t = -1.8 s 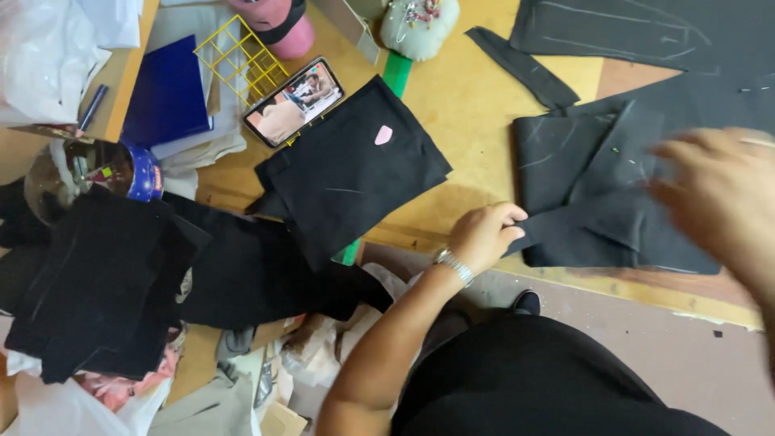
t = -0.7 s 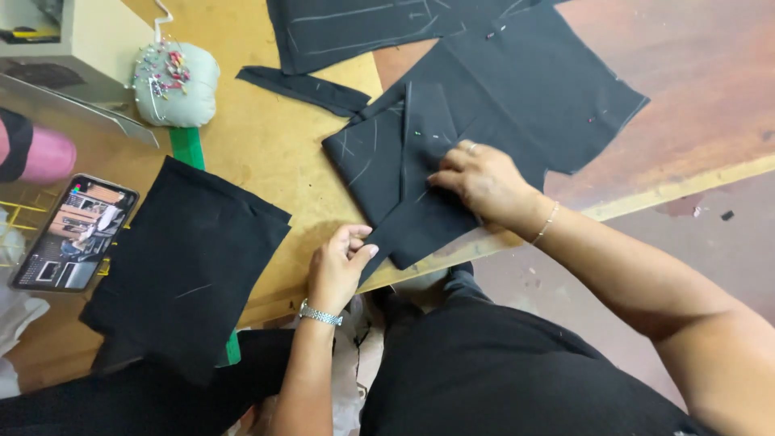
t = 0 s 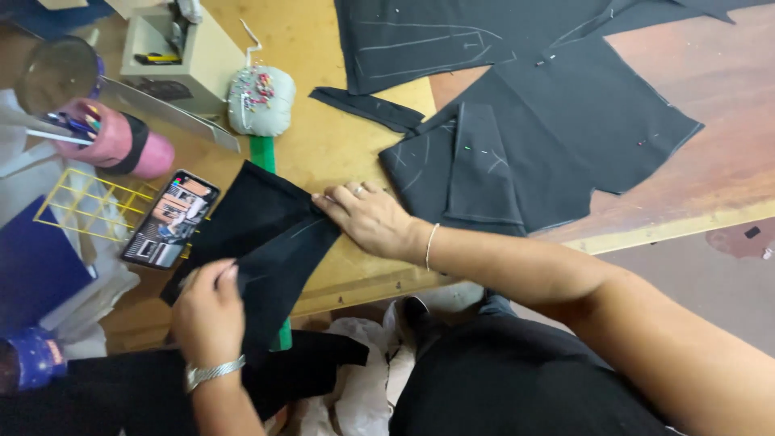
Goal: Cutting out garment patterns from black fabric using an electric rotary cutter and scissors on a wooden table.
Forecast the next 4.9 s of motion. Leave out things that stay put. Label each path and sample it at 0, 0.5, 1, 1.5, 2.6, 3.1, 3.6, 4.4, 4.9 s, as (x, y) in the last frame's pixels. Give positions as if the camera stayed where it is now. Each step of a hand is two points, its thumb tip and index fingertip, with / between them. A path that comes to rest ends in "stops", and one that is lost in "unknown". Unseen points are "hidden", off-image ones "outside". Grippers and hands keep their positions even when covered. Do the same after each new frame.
tapered black fabric scrap: (368, 108) (368, 108) (368, 108) (366, 78) outside outside hidden hidden hidden
long black fabric panel: (539, 139) (539, 139) (539, 139) (539, 139) (539, 139) (539, 139) (539, 139) (658, 92) (698, 88)
left hand: (227, 272)/(233, 264) (336, 285)/(335, 277) (382, 172)/(385, 149) (361, 84)/(358, 75) outside (696, 197)/(708, 185) (494, 189)/(471, 180) (518, 122)/(497, 124) (636, 97)/(608, 103)
right hand: (337, 212)/(314, 193) (425, 214)/(410, 190) (524, 106)/(522, 96) (617, 80)/(610, 75) outside outside outside (769, 67)/(772, 67) outside

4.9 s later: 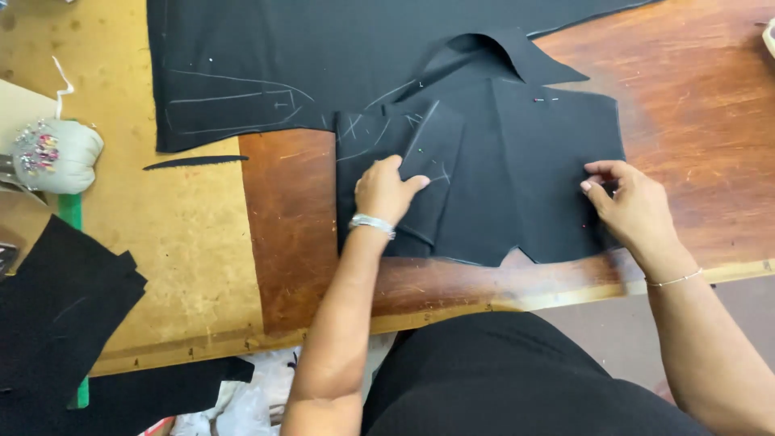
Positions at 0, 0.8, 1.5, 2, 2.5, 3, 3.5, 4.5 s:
long black fabric panel: (484, 176) (396, 183) (387, 185) (395, 178) (380, 188) (425, 184) (459, 181) (376, 196)
left hand: (425, 179)/(398, 183) (192, 217)/(167, 206) (523, 99)/(520, 104) (578, 227)/(577, 230) (572, 229)/(568, 231) (398, 269)/(403, 266) (317, 295)/(321, 294) (37, 141)/(53, 144)
right hand: (589, 186)/(587, 172) (604, 175)/(634, 162) (592, 154)/(612, 152) (617, 201)/(632, 180) (614, 199)/(625, 189) unknown

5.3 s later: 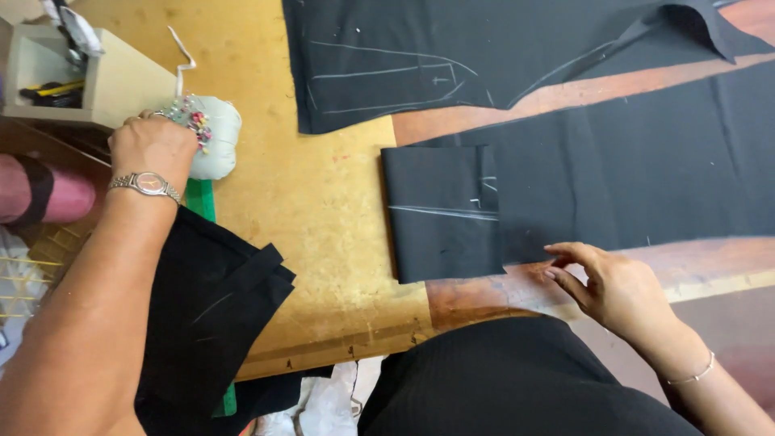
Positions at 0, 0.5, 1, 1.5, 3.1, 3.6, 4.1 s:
long black fabric panel: (593, 176) (603, 181) (501, 193) (484, 197) (591, 170) (642, 123) (716, 55)
left hand: (162, 145)/(168, 152) (327, 190)/(340, 188) (270, 244)/(240, 216) (285, 228)/(289, 223) (309, 203)/(285, 167) unknown
right hand: (552, 274)/(554, 251) (483, 236)/(500, 209) (461, 238)/(450, 217) (485, 209)/(485, 200) (489, 224)/(485, 208) outside outside

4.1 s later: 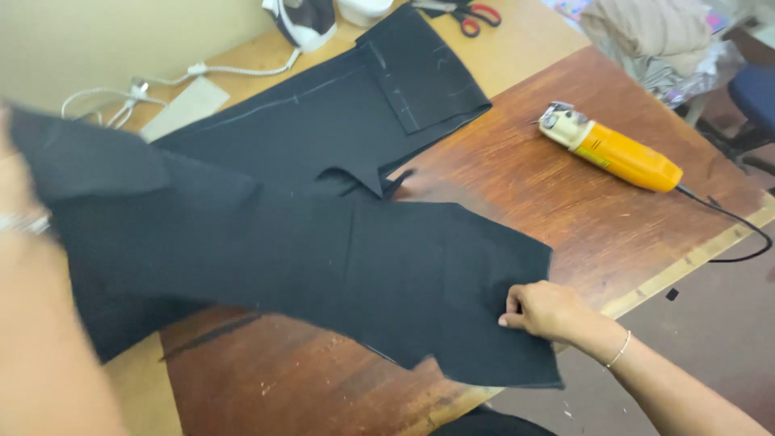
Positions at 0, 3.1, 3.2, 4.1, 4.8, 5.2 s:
long black fabric panel: (309, 248) (441, 288) (441, 288) (422, 301) (437, 310) (425, 297)
scissors with red and black handles: (460, 13) hidden hidden (472, 333) (519, 292) (567, 260)

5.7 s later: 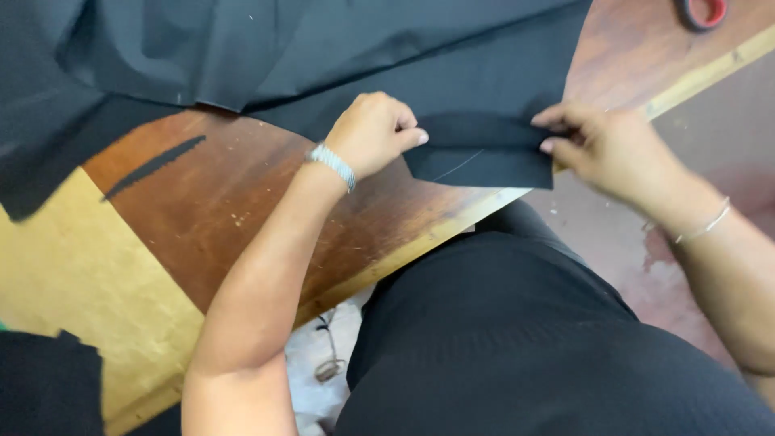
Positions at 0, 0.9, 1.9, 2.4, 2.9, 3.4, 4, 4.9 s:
long black fabric panel: (351, 61) (347, 15) (299, 6) (302, 1) (301, 8) (306, 11) (448, 82) (435, 75)
scissors with red and black handles: (700, 12) (700, 12) (700, 12) (700, 12) (700, 12) (700, 12) outside outside
left hand: (419, 134)/(396, 148) (418, 126)/(404, 138) (424, 150)/(431, 142) (421, 147)/(418, 145) (397, 147)/(396, 146) (396, 139)/(406, 136) (499, 160)/(511, 177) (525, 188)/(519, 180)
right hand: (548, 148)/(539, 123) (572, 102)/(560, 105) (489, 147)/(455, 141) (455, 149)/(444, 151) (503, 155)/(492, 149) (639, 125)/(633, 115) (710, 15)/outside (591, 9)/outside

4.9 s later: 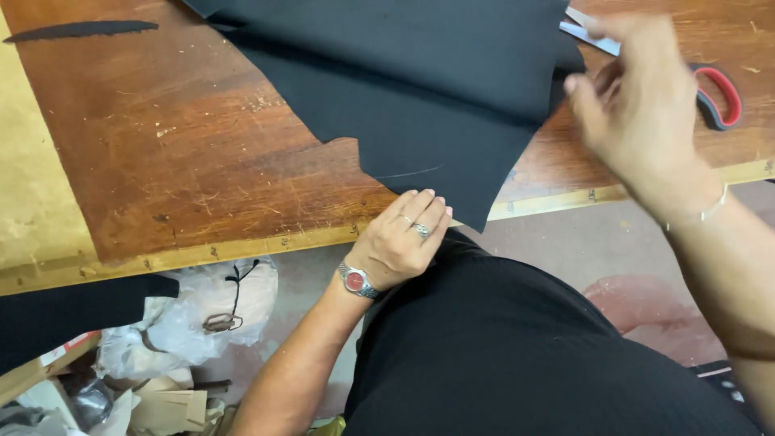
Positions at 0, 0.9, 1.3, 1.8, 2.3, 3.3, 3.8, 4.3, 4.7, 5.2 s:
long black fabric panel: (406, 73) (381, 35) outside outside outside outside outside outside outside outside
left hand: (449, 220)/(448, 211) (467, 207)/(459, 202) (384, 170)/(372, 135) (380, 129)/(376, 130) (384, 122)/(369, 123) (376, 127)/(373, 121) (376, 129)/(372, 123) (378, 128)/(376, 113) (383, 142)/(416, 148) (372, 148)/(395, 150)
right hand: (574, 82)/(576, 38) (473, 238)/(481, 197) (491, 208)/(483, 200) (494, 185)/(509, 162) (502, 181)/(520, 154) (503, 180)/(523, 156) (515, 171)/(525, 155) (502, 185)/(525, 160) (456, 174)/(436, 155) (462, 185)/(443, 165)

